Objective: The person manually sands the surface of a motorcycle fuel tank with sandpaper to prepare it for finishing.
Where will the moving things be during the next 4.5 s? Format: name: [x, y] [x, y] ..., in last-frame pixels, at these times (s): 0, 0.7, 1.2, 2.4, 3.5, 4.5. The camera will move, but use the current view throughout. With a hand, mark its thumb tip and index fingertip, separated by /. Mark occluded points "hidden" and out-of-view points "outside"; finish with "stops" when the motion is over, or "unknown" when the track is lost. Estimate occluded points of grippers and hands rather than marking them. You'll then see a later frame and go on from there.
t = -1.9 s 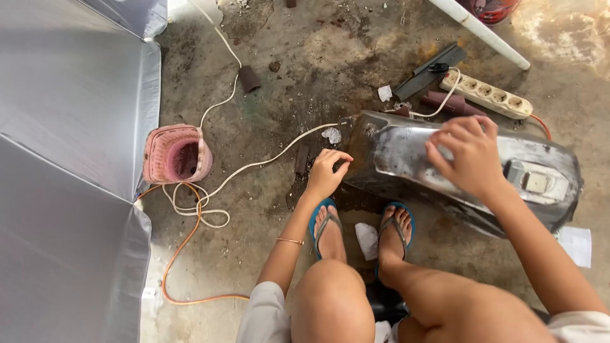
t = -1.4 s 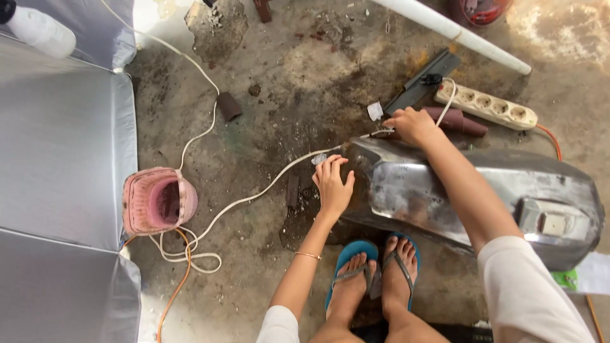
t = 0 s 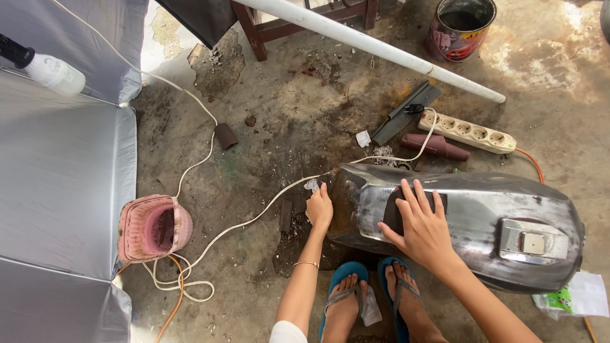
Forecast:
dark sandpaper sheet: [414, 210] [415, 208] [418, 211] [423, 198] [380, 212] [381, 210]
right hand: [382, 221]/[399, 202] [383, 219]/[397, 185] [386, 222]/[391, 191] [390, 203]/[417, 171] [350, 228]/[365, 191] [348, 231]/[365, 188]

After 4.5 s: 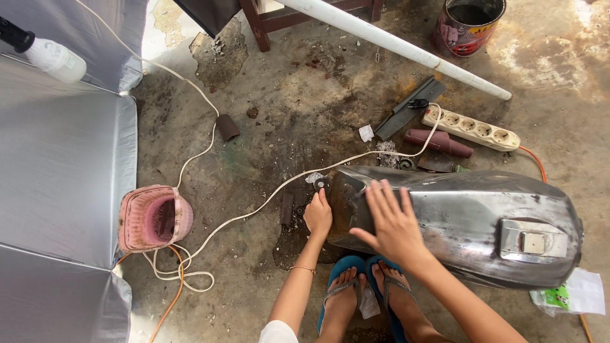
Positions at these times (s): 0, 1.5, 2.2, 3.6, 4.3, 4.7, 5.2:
dark sandpaper sheet: [383, 211] [407, 210] [473, 200] [386, 207] [411, 201] [433, 197] [434, 200]
right hand: [349, 231]/[367, 188] [381, 220]/[398, 185] [426, 189]/[461, 169] [350, 226]/[368, 186] [371, 209]/[399, 174] [388, 202]/[415, 171] [389, 204]/[420, 172]

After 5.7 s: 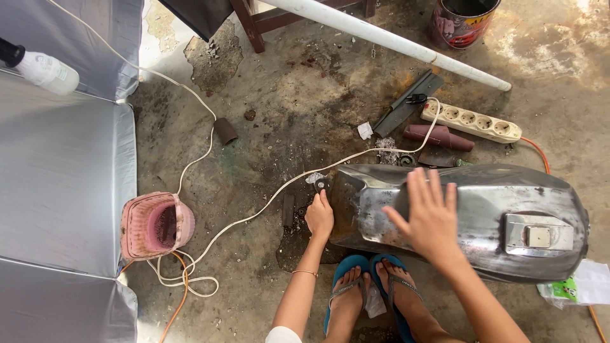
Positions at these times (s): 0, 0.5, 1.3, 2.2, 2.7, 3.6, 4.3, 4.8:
bare metal motorcycle fuel tank: [459, 221] [460, 222] [458, 219] [459, 219] [459, 222] [463, 225] [470, 232] [469, 231]
dark sandpaper sheet: [423, 202] [453, 211] [442, 185] [457, 187] [456, 195] [462, 196] [449, 203] [460, 207]
left hand: [324, 191]/[325, 206] [325, 192]/[325, 206] [323, 192]/[324, 206] [324, 190]/[325, 204] [324, 191]/[325, 205] [340, 186]/[318, 178] [316, 223]/[291, 215] [358, 204]/[331, 198]
right hand: [383, 208]/[410, 172] [408, 205]/[438, 188] [401, 185]/[426, 158] [420, 195]/[430, 166] [421, 203]/[426, 173] [425, 201]/[430, 170] [416, 219]/[413, 182] [419, 214]/[424, 178]

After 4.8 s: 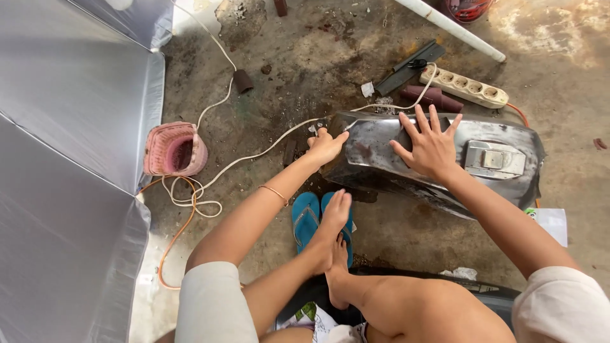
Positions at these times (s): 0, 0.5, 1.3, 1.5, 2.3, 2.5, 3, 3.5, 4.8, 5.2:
bare metal motorcycle fuel tank: [434, 162] [429, 158] [422, 157] [426, 156] [418, 144] [418, 143] [417, 143] [420, 149] [418, 153] [420, 157]
dark sandpaper sheet: [427, 139] [434, 141] [430, 143] [432, 140] [439, 124] [439, 124] [431, 129] [432, 136] [434, 140] [364, 138]
left hand: [346, 134]/[326, 133] [361, 118]/[342, 118] [324, 125]/[309, 127] [321, 131]/[319, 138] [318, 121]/[320, 131] [316, 125]/[319, 137] [315, 135]/[316, 147] [316, 138]/[318, 146] [311, 139]/[312, 151] [312, 139]/[304, 141]
right hand: [394, 142]/[402, 114] [403, 133]/[427, 112] [400, 135]/[422, 114] [400, 134]/[422, 113] [412, 117]/[428, 100] [411, 119]/[427, 103] [403, 126]/[419, 107] [404, 130]/[422, 112] [417, 120]/[442, 114] [344, 127]/[357, 112]

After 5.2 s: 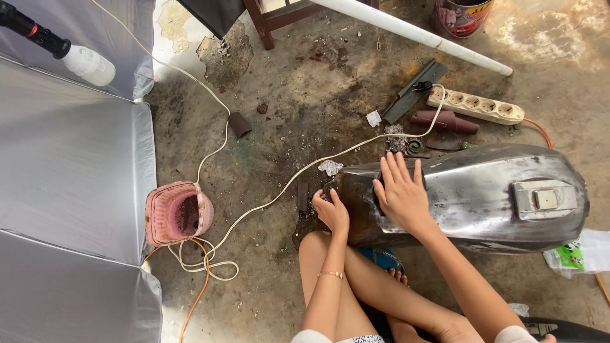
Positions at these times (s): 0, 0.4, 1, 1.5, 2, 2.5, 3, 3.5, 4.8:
dark sandpaper sheet: [398, 191] [401, 191] [355, 188] [360, 191] [361, 198] [372, 205] [380, 213] [378, 212] [363, 201]
left hand: [331, 190]/[321, 192] [412, 191]/[402, 166] [365, 181]/[351, 166] [367, 186]/[348, 169] [370, 189]/[362, 168] [382, 200]/[359, 175] [396, 213]/[380, 183] [392, 211]/[376, 183] [374, 192]/[359, 172]
right hand: [373, 182]/[382, 160] [431, 159]/[405, 153] [443, 162]/[453, 155] [444, 163]/[453, 157] [445, 164]/[453, 158] [445, 165]/[454, 157] [441, 164]/[449, 159] [442, 163]/[450, 159] [446, 164]/[454, 158]

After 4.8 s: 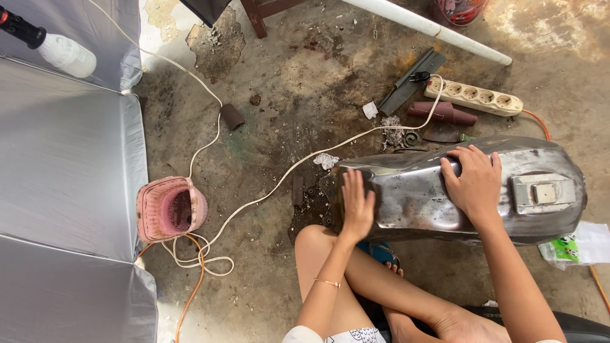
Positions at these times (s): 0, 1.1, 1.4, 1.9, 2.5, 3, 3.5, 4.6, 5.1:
dark sandpaper sheet: [359, 199] [365, 201] [367, 202] [356, 190] [359, 186] [370, 197] [367, 198] [386, 202] [354, 176]
left hand: [371, 190]/[355, 168] [378, 193]/[367, 168] [377, 194]/[363, 170] [366, 183]/[354, 163] [370, 179]/[358, 156] [386, 205]/[379, 170] [386, 190]/[357, 168] [403, 199]/[389, 170] [364, 167]/[354, 149]

